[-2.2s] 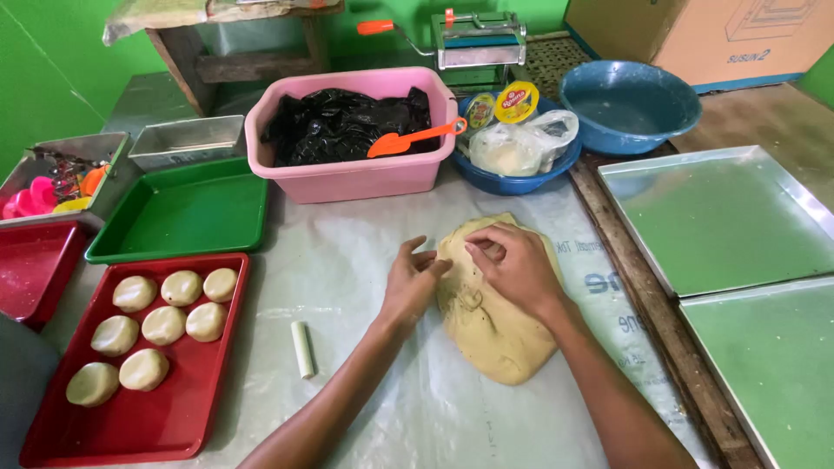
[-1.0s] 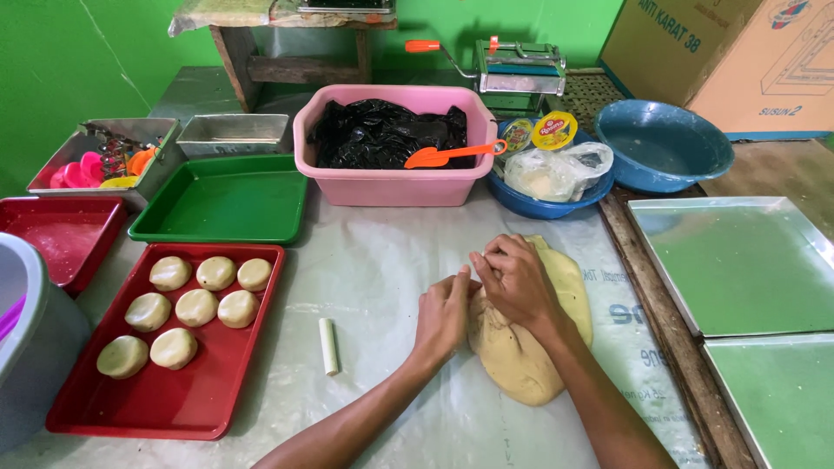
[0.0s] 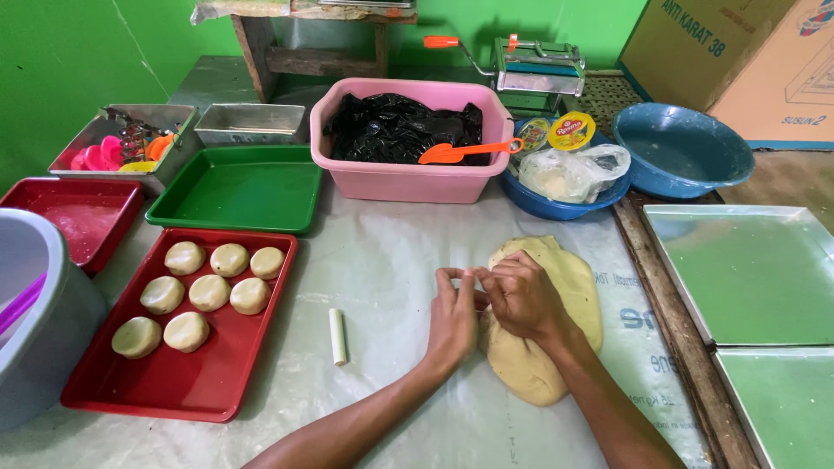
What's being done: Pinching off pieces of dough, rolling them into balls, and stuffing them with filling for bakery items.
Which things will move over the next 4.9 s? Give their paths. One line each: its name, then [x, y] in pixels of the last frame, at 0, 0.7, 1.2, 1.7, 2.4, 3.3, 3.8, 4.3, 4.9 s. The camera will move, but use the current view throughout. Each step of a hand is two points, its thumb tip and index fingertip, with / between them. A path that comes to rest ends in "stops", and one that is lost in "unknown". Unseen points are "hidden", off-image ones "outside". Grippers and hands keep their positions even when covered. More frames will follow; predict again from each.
small piece of pale dough: hidden hidden [542, 285] [558, 288] [579, 292] [532, 255] [498, 275] [478, 275] [453, 270]
left hand: [468, 272]/[470, 277] [538, 337]/[510, 257] [534, 329]/[521, 266] [526, 317]/[527, 273] [516, 300]/[528, 280] [484, 273]/[477, 238] [476, 271]/[502, 256] [490, 257]/[497, 257] [458, 240]/[453, 277]
right hand: [478, 270]/[499, 300] [547, 233]/[528, 279] [566, 227]/[555, 277] [592, 229]/[574, 280] [612, 234]/[604, 278] [571, 260]/[553, 234] [536, 272]/[515, 253] [496, 283]/[503, 270] [510, 274]/[522, 245]

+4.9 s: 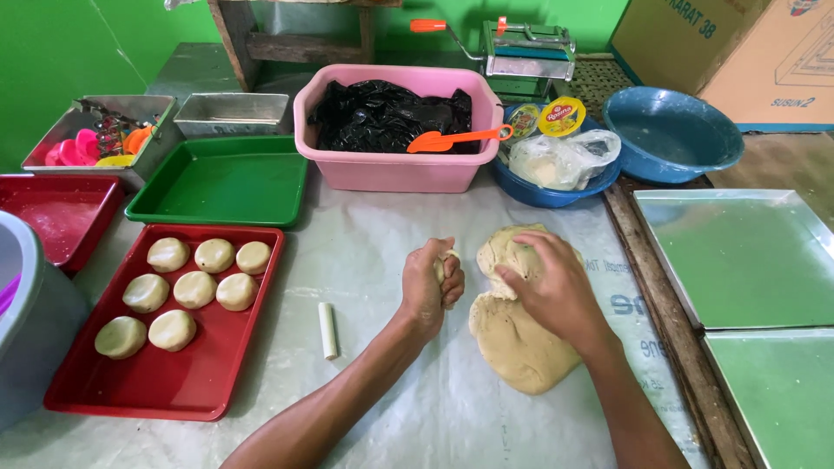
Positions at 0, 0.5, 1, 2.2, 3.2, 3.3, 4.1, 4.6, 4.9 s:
small piece of pale dough: [443, 266] [448, 270] hidden [394, 292] [407, 294] [408, 296] [416, 303] [413, 299] [412, 296]
left hand: [448, 235]/[443, 272] [452, 256]/[468, 254] [451, 237]/[525, 297] [419, 270]/[431, 297] [431, 289]/[424, 313] [435, 294]/[426, 315] [427, 302]/[416, 320] [424, 297]/[418, 317] [431, 290]/[420, 312]
right hand: [500, 269]/[512, 239] [496, 285]/[505, 248] [494, 276]/[486, 267] [405, 310]/[405, 298] [422, 296]/[415, 283] [414, 302]/[410, 290] [417, 298]/[413, 295] [415, 293]/[413, 290] [462, 257]/[465, 251]

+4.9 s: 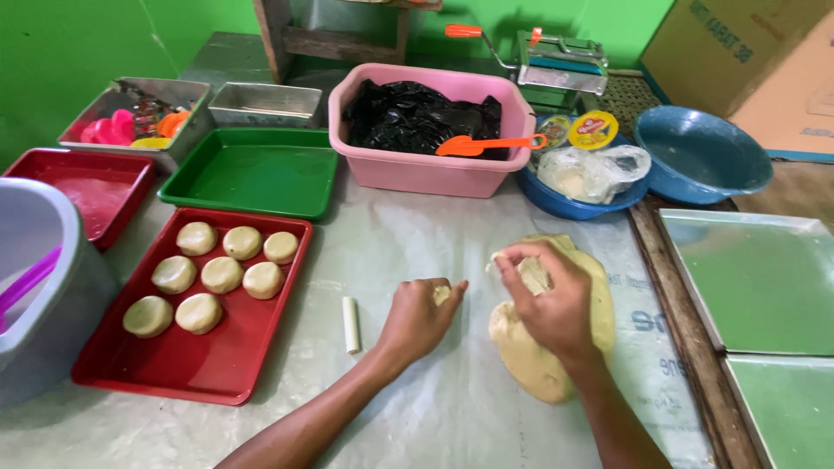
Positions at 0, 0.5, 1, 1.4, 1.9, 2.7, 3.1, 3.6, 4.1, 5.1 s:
small piece of pale dough: [440, 294] [443, 301] [467, 285] [484, 275] [501, 297] [492, 289] [469, 262] hidden hidden [427, 281]
left hand: [460, 290]/[446, 311] [446, 270]/[454, 306] [503, 291]/[498, 288] [489, 276]/[490, 277] [532, 316]/[535, 307] [523, 318]/[508, 304] [451, 203]/[485, 234] [428, 223]/[457, 247] [429, 245]/[463, 255] [436, 261]/[448, 245]
right hand: [497, 259]/[501, 254] [560, 301]/[549, 300] [558, 305]/[550, 302] [557, 307]/[547, 300] [551, 311]/[552, 295] [533, 313]/[554, 290] [512, 261]/[528, 228] [478, 242]/[482, 278] [473, 267]/[482, 314] [424, 303]/[422, 255]

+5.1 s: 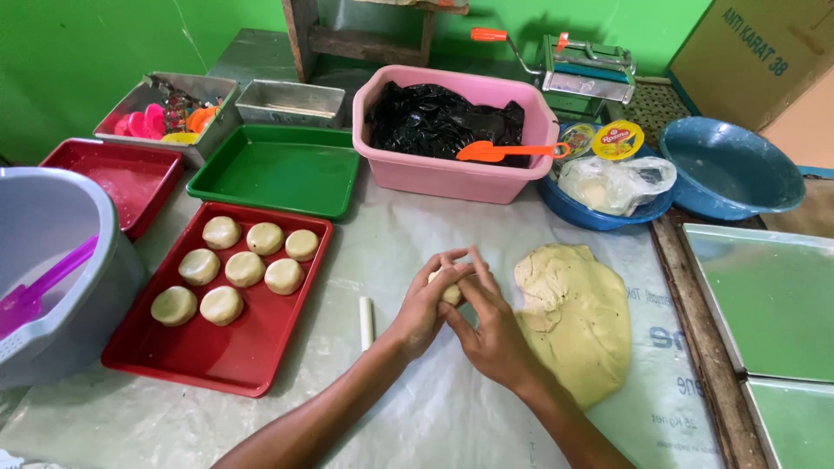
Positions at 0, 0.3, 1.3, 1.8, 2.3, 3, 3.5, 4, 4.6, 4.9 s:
small piece of pale dough: [447, 288] [445, 287] [463, 287] [452, 307] [436, 303] [480, 310] [457, 308] [495, 293] [473, 278] [482, 299]
left hand: [457, 269]/[469, 253] [466, 260]/[470, 254] [442, 239]/[481, 264] [417, 222]/[477, 229] [396, 248]/[414, 209] [503, 322]/[458, 243] [442, 268]/[414, 225] [513, 301]/[500, 277] [494, 280]/[490, 267] [498, 311]/[481, 261]
right hand: [443, 310]/[443, 262] [442, 308]/[458, 255] [455, 306]/[462, 258] [422, 316]/[436, 267] [440, 313]/[443, 256] [535, 275]/[489, 231] [504, 294]/[452, 262] [542, 269]/[521, 232] [466, 304]/[472, 258] [463, 317]/[458, 268]

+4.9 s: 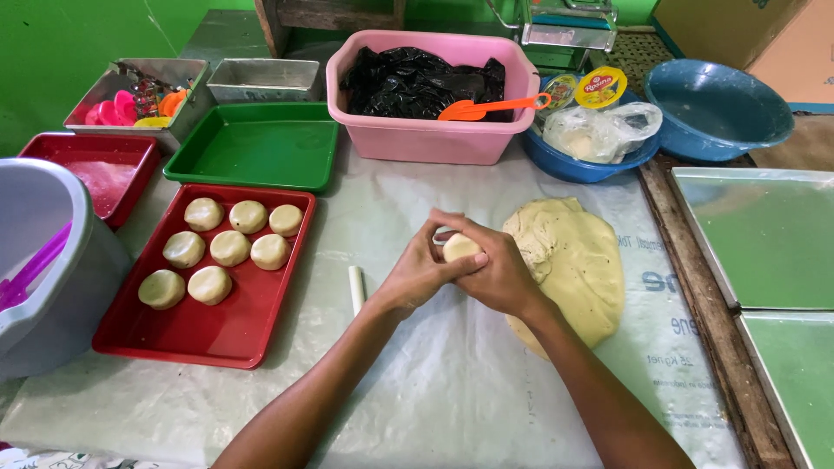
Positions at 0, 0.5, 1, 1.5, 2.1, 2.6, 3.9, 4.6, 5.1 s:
left hand: [478, 261]/[459, 215] [467, 241]/[443, 199] [475, 255]/[448, 199] [469, 248]/[450, 202] [474, 261]/[449, 199] [473, 273]/[456, 203] [472, 245]/[451, 204] [473, 251]/[449, 200] [473, 260]/[442, 207]
right hand: [444, 270]/[433, 220] [432, 275]/[427, 221] [441, 274]/[439, 224] [430, 274]/[431, 235] [443, 273]/[442, 229] [444, 281]/[436, 236] [431, 280]/[431, 245] [434, 277]/[428, 229] [435, 269]/[440, 240]

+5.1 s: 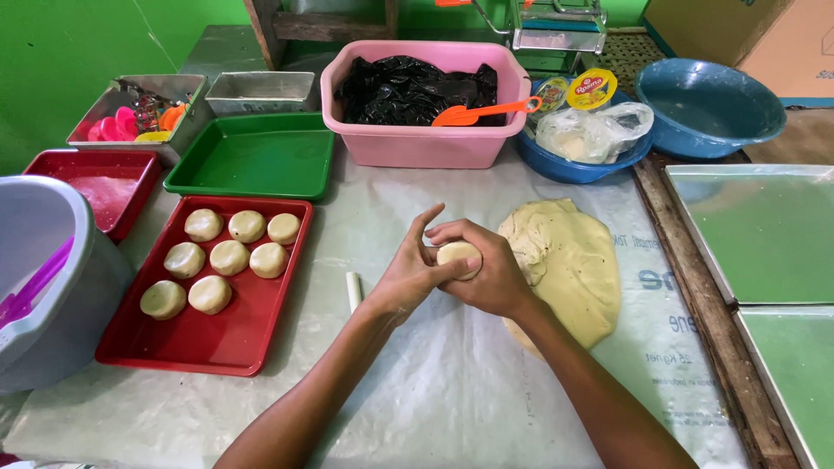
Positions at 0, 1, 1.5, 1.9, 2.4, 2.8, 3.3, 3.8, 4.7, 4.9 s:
small piece of pale dough: [459, 259] [453, 267] [439, 251] [432, 246] [430, 256] [428, 255] [426, 255] stops
left hand: [467, 263]/[435, 212] [459, 242]/[437, 207] [441, 223]/[446, 210] [470, 258]/[455, 215] [472, 269]/[459, 260] [471, 270]/[459, 262] [468, 267]/[456, 262] [465, 262]/[449, 259] [468, 257]/[451, 250] [466, 257]/[450, 249]
right hand: [429, 273]/[433, 245] [427, 279]/[426, 254] [425, 275]/[426, 227] [435, 261]/[426, 226] [429, 265]/[416, 242] [423, 269]/[409, 252] [422, 266]/[410, 250] [428, 269]/[418, 245] [441, 258]/[423, 237] [434, 259]/[422, 236]

